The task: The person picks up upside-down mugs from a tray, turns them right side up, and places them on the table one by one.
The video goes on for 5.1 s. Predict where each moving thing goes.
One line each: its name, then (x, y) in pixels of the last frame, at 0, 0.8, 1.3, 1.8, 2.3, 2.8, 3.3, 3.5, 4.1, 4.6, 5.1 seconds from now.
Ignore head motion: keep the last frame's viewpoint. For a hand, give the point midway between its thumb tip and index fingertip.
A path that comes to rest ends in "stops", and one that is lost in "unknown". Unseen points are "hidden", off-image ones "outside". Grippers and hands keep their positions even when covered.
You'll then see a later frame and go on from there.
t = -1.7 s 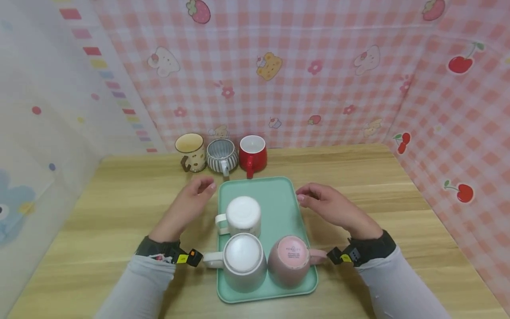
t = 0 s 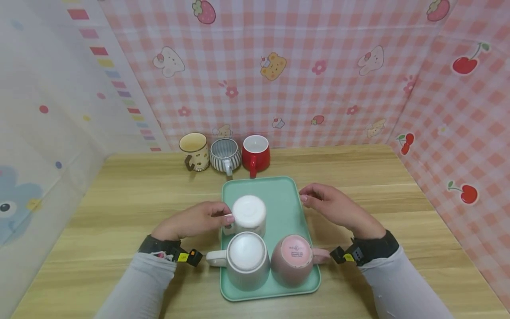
white printed mug with steel interior: (249, 216) (250, 216) (250, 214) (249, 211) (248, 196) (258, 175) (264, 164) (264, 163) (274, 169) (278, 166) (282, 166)
left hand: (234, 219) (234, 220) (233, 219) (231, 208) (226, 191) (229, 174) (235, 170) (236, 171) (245, 176) (256, 181) (272, 194)
right hand: (297, 195) (296, 196) (296, 196) (296, 196) (296, 197) (295, 196) (295, 197) (291, 199) (273, 209) (277, 199) (284, 196)

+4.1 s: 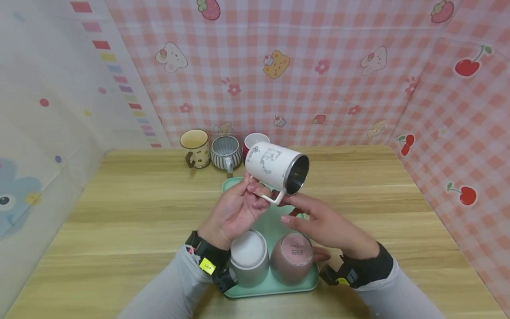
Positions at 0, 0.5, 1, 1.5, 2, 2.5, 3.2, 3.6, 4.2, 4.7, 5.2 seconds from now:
white printed mug with steel interior: (277, 167) (280, 165) (285, 165) (289, 163) (293, 156) (299, 137) (287, 146) stops
left hand: (248, 174) (258, 180) (274, 193) (272, 196) (243, 187) (220, 191) (220, 195) (221, 197) stops
right hand: (274, 207) (279, 198) (286, 195) (295, 191) (299, 181) (301, 151) (287, 156) (284, 157) (284, 157) (295, 155) (299, 167)

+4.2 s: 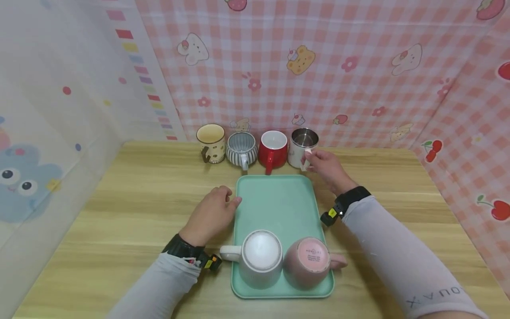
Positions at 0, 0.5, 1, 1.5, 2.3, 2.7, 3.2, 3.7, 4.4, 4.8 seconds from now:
pink mug: (307, 263) (307, 263) (307, 263) (307, 263) (307, 263) (307, 263) (307, 263) (306, 262) (306, 253) (308, 236)
right hand: (301, 157) (314, 156) (318, 169) (320, 196) (324, 235) (328, 254) (326, 256) (326, 260) (323, 250) (331, 235)

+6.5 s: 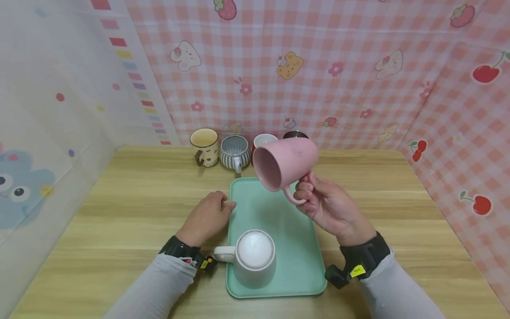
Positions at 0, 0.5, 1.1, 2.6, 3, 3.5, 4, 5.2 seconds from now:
pink mug: (285, 163) (284, 164) (281, 163) (287, 161) (284, 160) (283, 148) (314, 133) (324, 147)
left hand: (232, 199) (239, 193) (281, 198) (283, 188) (281, 188) (286, 174) (314, 156) (327, 161)
right hand: (305, 175) (302, 175) (298, 178) (277, 191) (280, 197) (294, 208) (300, 227) (314, 226)

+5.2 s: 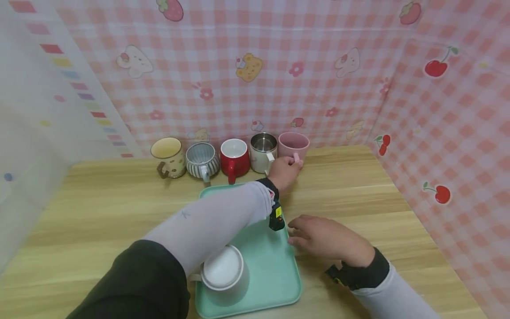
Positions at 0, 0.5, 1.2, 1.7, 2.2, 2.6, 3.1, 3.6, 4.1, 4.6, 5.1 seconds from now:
large white ribbed mug: (225, 275) (225, 275) (225, 275) (225, 275) (225, 275) (225, 275) (225, 275) (225, 275) (225, 275) (225, 271) (232, 263)
left hand: (297, 162) (296, 164) (293, 169) (288, 165) (249, 169) (218, 184) (208, 204) (212, 242) (204, 264) (203, 268) (210, 264)

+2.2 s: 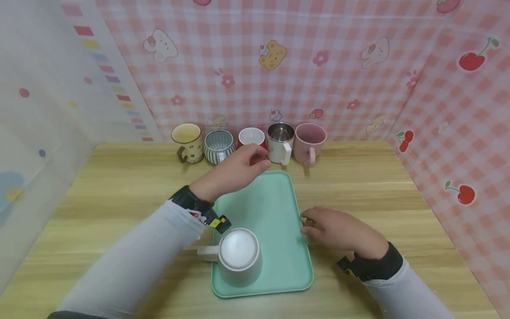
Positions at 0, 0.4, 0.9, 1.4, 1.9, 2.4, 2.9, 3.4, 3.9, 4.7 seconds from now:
large white ribbed mug: (240, 257) (240, 257) (240, 257) (240, 257) (240, 257) (241, 256) (248, 249) (252, 244) (254, 239) (265, 223)
left hand: (267, 159) (237, 172) (227, 191) (230, 227) (222, 247) (220, 251) (227, 248) (232, 244) (238, 237) (235, 223)

